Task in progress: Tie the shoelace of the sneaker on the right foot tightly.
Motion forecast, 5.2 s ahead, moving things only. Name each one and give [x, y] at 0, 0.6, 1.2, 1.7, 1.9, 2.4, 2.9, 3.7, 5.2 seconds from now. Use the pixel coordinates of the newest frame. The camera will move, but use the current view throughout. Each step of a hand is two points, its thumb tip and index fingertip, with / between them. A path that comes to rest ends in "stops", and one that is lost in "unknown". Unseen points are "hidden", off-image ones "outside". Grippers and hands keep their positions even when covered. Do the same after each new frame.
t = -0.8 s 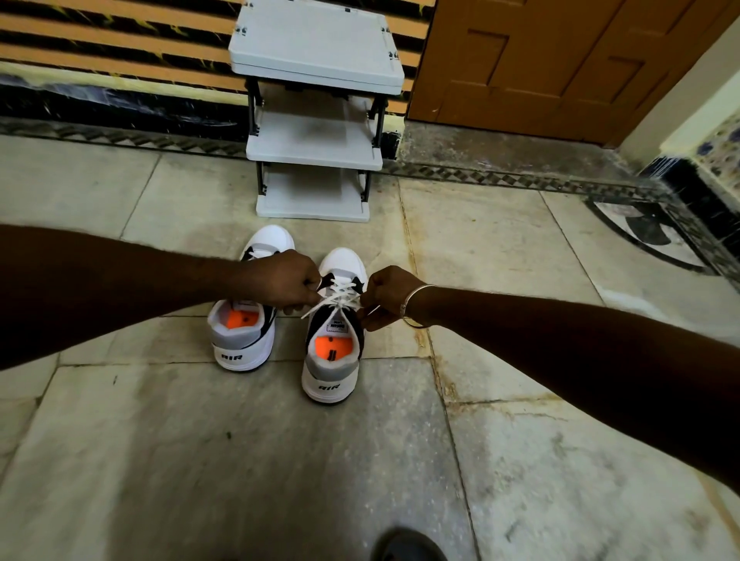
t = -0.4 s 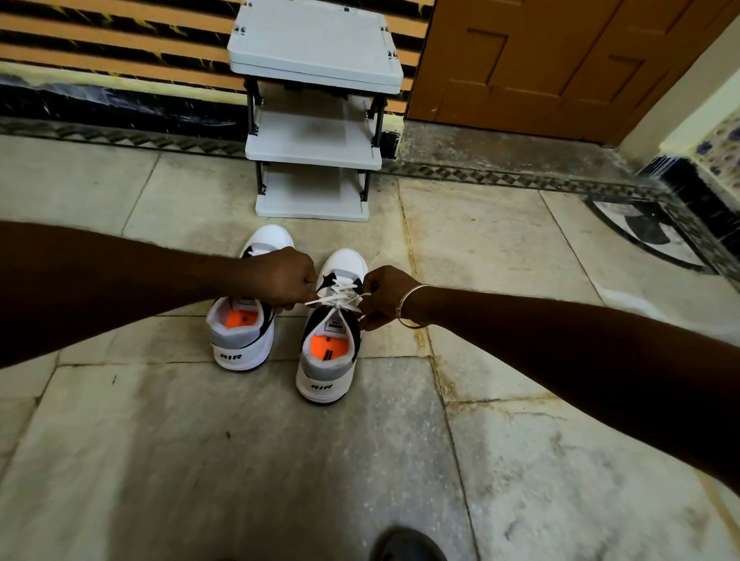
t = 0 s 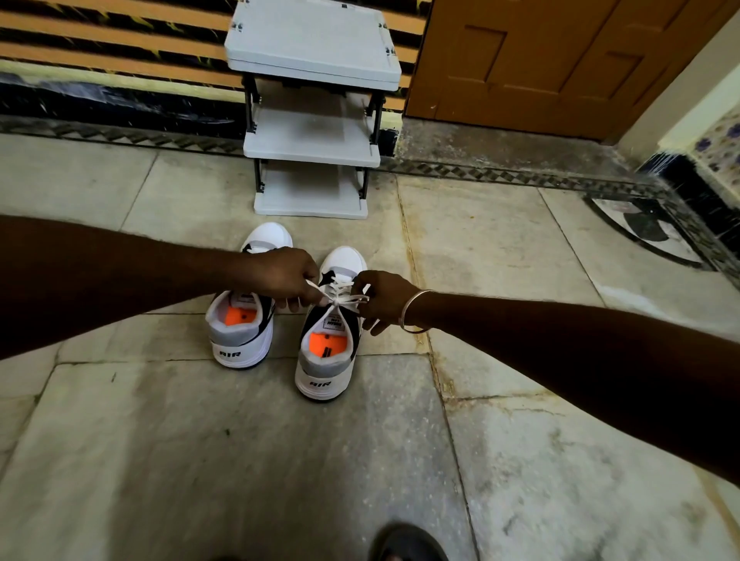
white and black sneaker: [331, 324] [331, 323] [330, 323] [330, 322] [331, 321] [332, 322] [332, 322] [331, 327] [316, 294]
left hand: [327, 303]/[306, 300] [314, 301]/[312, 298] [301, 288]/[302, 293] [296, 294]/[298, 295] [296, 298]/[296, 297] [325, 314]/[296, 311] [328, 320]/[312, 307] [320, 309]/[297, 314] [239, 327]/[236, 317]
right hand: [360, 310]/[355, 299] [346, 306]/[364, 292] [376, 304]/[366, 308] [379, 308]/[369, 308] [381, 308]/[371, 308] [336, 329]/[365, 327] [349, 317]/[366, 329] [347, 325]/[372, 332] [307, 323]/[321, 310]

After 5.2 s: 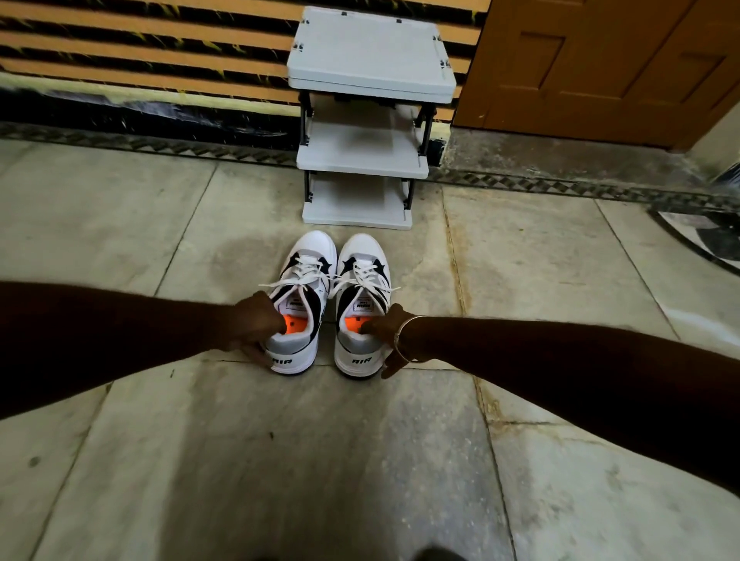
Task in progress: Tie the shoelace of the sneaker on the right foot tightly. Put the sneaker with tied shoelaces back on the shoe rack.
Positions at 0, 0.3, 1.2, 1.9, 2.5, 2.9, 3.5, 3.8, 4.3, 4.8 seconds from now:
white and black sneaker: [362, 305] [373, 307] [376, 302] outside hidden hidden hidden outside outside outside
white and black sneaker: [301, 303] [319, 302] [324, 295] hidden hidden hidden hidden hidden outside outside
left hand: [286, 334]/[284, 324] [317, 333]/[316, 327] [326, 327]/[311, 314] outside unknown
right hand: [352, 333]/[366, 321] [360, 328]/[388, 321] [368, 326]/[383, 307] outside unknown

